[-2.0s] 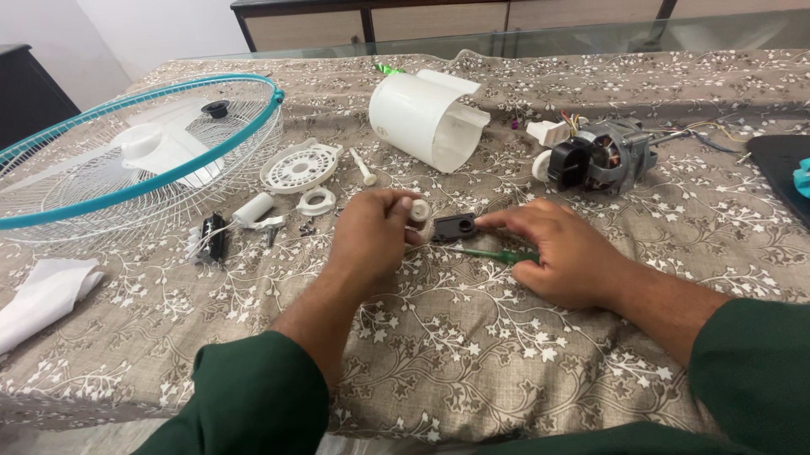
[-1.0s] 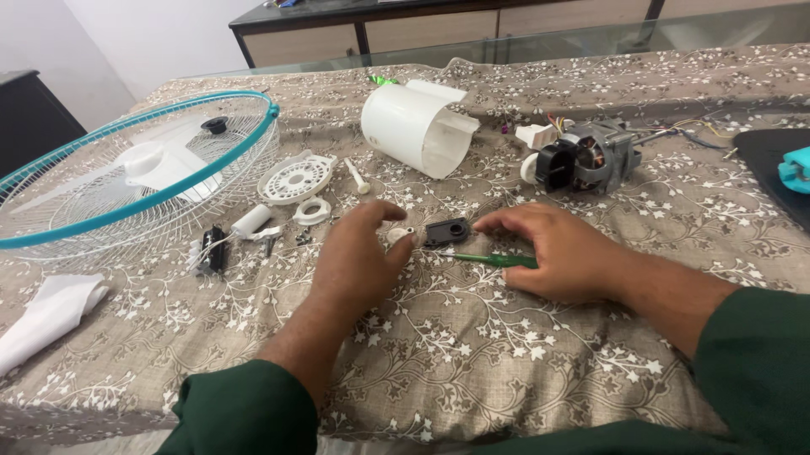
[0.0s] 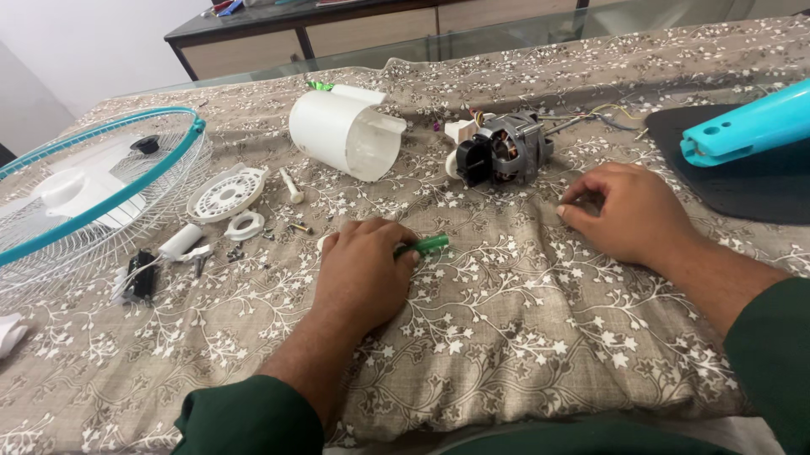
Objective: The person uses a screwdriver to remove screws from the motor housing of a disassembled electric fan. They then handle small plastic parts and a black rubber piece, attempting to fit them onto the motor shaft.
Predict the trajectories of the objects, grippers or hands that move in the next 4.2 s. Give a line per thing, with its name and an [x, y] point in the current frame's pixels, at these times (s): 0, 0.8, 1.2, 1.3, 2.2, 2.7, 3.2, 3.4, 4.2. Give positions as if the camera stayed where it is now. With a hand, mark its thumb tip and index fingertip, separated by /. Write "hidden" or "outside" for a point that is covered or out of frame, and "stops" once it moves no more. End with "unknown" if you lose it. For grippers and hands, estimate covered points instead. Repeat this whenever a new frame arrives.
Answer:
small white plastic gear: [321, 244] [321, 244] [321, 244] [321, 244] [321, 244] [321, 244] [321, 244] [322, 249] [418, 222]
dark gray gearbox cover plate: [402, 249] [395, 234] [398, 228] [386, 236] [293, 290] hidden hidden hidden [270, 278]
green-handled screwdriver: [419, 246] [429, 246] [429, 246] [429, 246] [394, 259] [381, 256] stops
small brass gear shaft: [300, 227] [300, 227] [300, 227] [300, 227] [300, 227] [300, 227] [295, 226] [321, 223] [420, 213]
left hand: [415, 256]/[410, 246] [414, 243]/[396, 229] [401, 217]/[390, 230] [410, 225]/[401, 237] [303, 298]/[300, 288] [290, 246]/[293, 228] [289, 215]/[283, 215] [320, 239]/[303, 230] [422, 220]/[412, 238]
right hand: [567, 216]/[575, 204] [565, 214]/[572, 202] [565, 215]/[573, 204] [564, 217]/[571, 204] [417, 255]/[420, 234] [411, 249]/[422, 236] [412, 248]/[425, 238] [412, 250]/[424, 238] [445, 240]/[432, 202]

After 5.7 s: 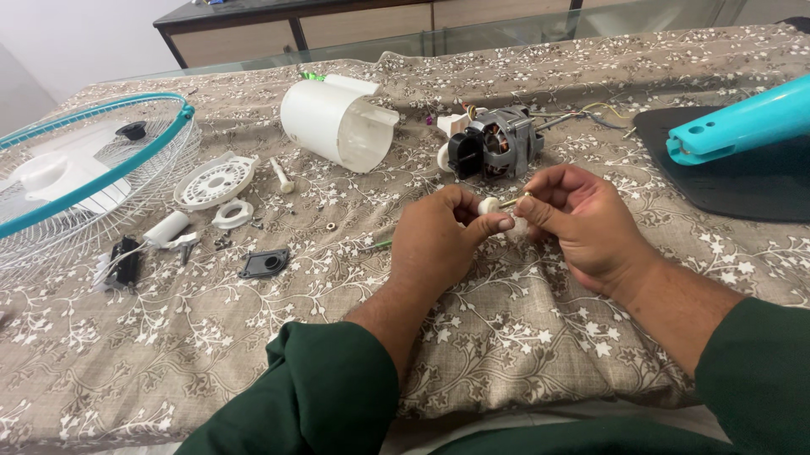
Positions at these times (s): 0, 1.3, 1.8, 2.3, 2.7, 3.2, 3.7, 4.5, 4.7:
small white plastic gear: [489, 206] [502, 200] [504, 201] [505, 205] [502, 205] [508, 210] [511, 205] [509, 206] [505, 209]
green-handled screwdriver: [381, 245] [381, 245] [381, 245] [381, 245] [381, 245] [381, 245] [433, 233] [259, 211] [205, 239]
small brass gear shaft: [511, 201] [494, 189] [493, 192] hidden hidden hidden hidden [496, 195] [491, 199]
left hand: [512, 224]/[479, 220] [497, 211]/[489, 205] [498, 210]/[489, 206] [499, 214]/[491, 201] [500, 214]/[496, 194] [500, 212]/[503, 201] [453, 233]/[438, 212] [263, 222]/[257, 212] [215, 249]/[203, 239]
right hand: [525, 204]/[528, 193] [507, 216]/[502, 197] [508, 215]/[501, 192] [511, 216]/[507, 204] [511, 218]/[503, 201] [512, 217]/[510, 206] [516, 212]/[513, 202] [513, 216]/[510, 202] [510, 217]/[507, 205]

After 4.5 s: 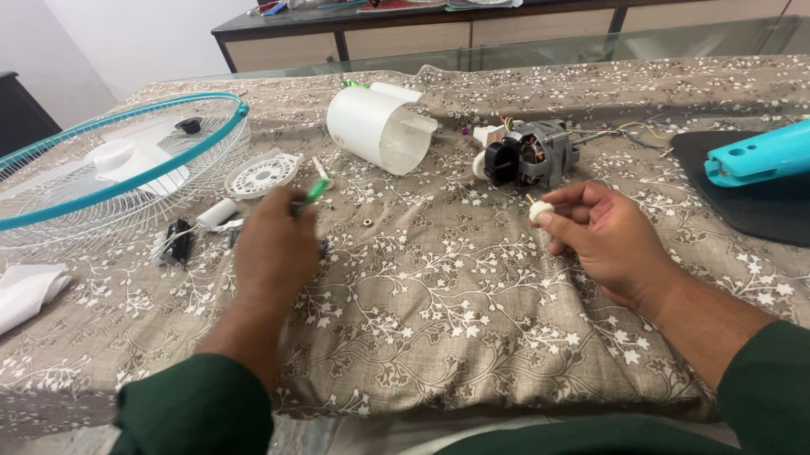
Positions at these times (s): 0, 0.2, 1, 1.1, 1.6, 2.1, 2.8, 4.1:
small white plastic gear: [542, 212] [537, 215] [527, 220] [526, 217] [532, 215] stops
dark gray gearbox cover plate: [321, 249] [321, 249] [297, 243] [295, 228] [506, 201] [521, 203] stops
green-handled screwdriver: [310, 197] [258, 219] [260, 236] [261, 238] [262, 248] stops
small brass gear shaft: [530, 200] [526, 203] [515, 210] [515, 207] hidden hidden hidden [543, 200]
left hand: [312, 208]/[306, 199] [265, 230]/[254, 220] [300, 242]/[292, 236] [298, 222]/[294, 229] [497, 204]/[499, 198] [511, 216]/[509, 210] [524, 214]/[514, 221] [519, 222]/[511, 216]
right hand: [545, 221]/[543, 207] [542, 221]/[540, 210] [530, 226]/[527, 216] [531, 225]/[528, 212] [543, 222]/[543, 210] [541, 219]/[541, 208] [537, 217]/[532, 215] [539, 225]/[544, 197]

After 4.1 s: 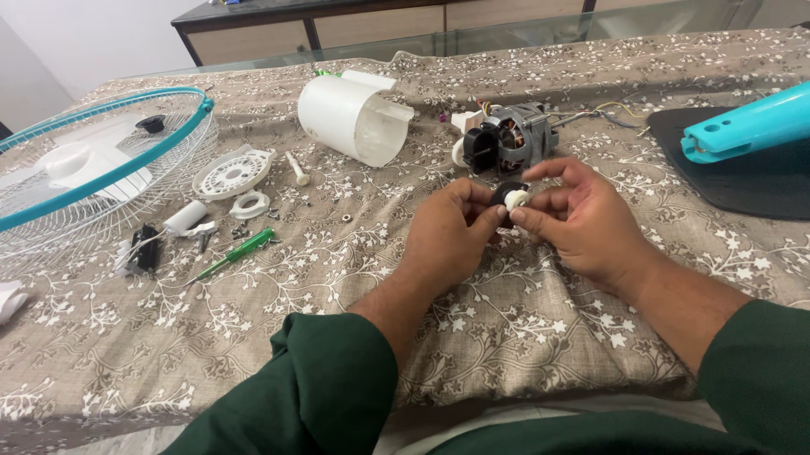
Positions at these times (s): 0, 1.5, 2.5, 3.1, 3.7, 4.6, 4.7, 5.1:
small white plastic gear: [516, 198] [484, 144] [524, 153] [523, 153] [511, 155] [499, 155] stops
dark gray gearbox cover plate: [506, 197] hidden [396, 211] stops
small brass gear shaft: [524, 188] [487, 148] hidden hidden hidden [504, 163] stops
fan motor with black gearbox: [511, 140] [507, 123] [515, 133] stops
left hand: [501, 212]/[493, 207] [474, 162]/[459, 123] [497, 177]/[486, 150] [499, 176]/[487, 149] [503, 174]/[482, 146] [489, 162]/[477, 135] stops
right hand: [521, 214]/[525, 185] [485, 152]/[500, 143] [526, 160]/[531, 151] [525, 163]/[532, 153] [517, 162]/[519, 150] [506, 173]/[511, 165] stops

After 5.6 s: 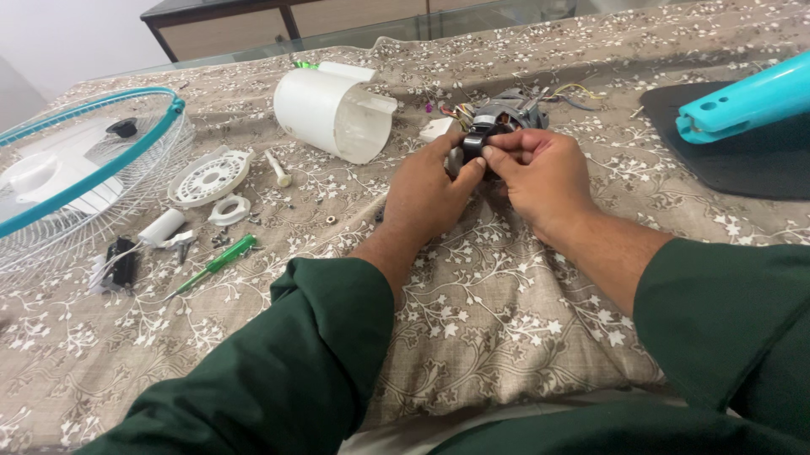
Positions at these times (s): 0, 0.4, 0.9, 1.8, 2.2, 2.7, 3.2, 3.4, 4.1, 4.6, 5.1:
small white plastic gear: hidden hidden hidden hidden [491, 149] [494, 147] [515, 139] [534, 138] [531, 174] [502, 198] [479, 203]
fan motor with black gearbox: [499, 123] [495, 120] [495, 121] [498, 121] [499, 121] [501, 120] [504, 123] [489, 139] stops
left hand: [478, 166]/[464, 141] [468, 158]/[455, 135] [454, 148]/[453, 141] [483, 158]/[459, 142] [483, 156]/[460, 143] [475, 150]/[460, 140] [450, 136]/[443, 122] [458, 141]/[443, 131] [438, 169]/[416, 144] [506, 212]/[495, 199] [490, 207]/[482, 193]
right hand: [489, 152]/[488, 147] [488, 152]/[488, 152] [487, 156]/[491, 153] [486, 153]/[492, 157] [495, 151]/[502, 154] [495, 154]/[501, 150] [518, 149]/[530, 141] [537, 152]/[548, 143] [540, 184]/[546, 169] [520, 205]/[517, 196] [497, 215]/[495, 209]

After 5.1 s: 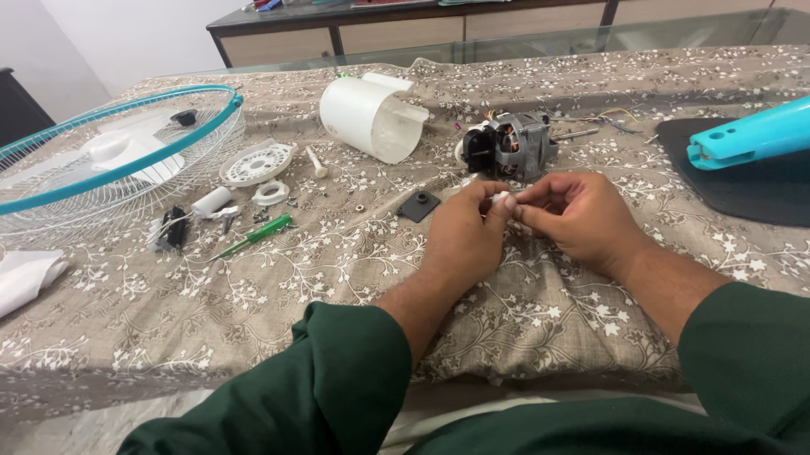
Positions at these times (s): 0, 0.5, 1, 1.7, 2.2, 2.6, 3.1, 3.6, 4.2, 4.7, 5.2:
small white plastic gear: [502, 200] [531, 186] [559, 173] [682, 162] [685, 160] [689, 160] [687, 161] [620, 154] [506, 161] [509, 161] [522, 160]
fan motor with black gearbox: [510, 145] [510, 145] [510, 145] [513, 142] [530, 143] [558, 147] [530, 149] [524, 149] [515, 141] [517, 141] [524, 142]
left hand: [512, 203]/[506, 191] [526, 208]/[514, 213] [509, 200]/[483, 185] [481, 164]/[458, 128] [511, 175]/[485, 142] [546, 185]/[524, 126] [505, 183]/[485, 145] [494, 176]/[473, 144] [486, 187]/[475, 142] [490, 188]/[478, 149] [497, 193]/[486, 156]
right hand: [517, 211]/[516, 207] [522, 226]/[524, 206] [556, 181]/[560, 175] [667, 166]/[689, 162] [665, 162]/[686, 164] [669, 164]/[689, 165] [667, 168]/[687, 165] [609, 170]/[618, 155] [499, 167]/[502, 158] [503, 168]/[506, 157] [517, 165]/[520, 146]

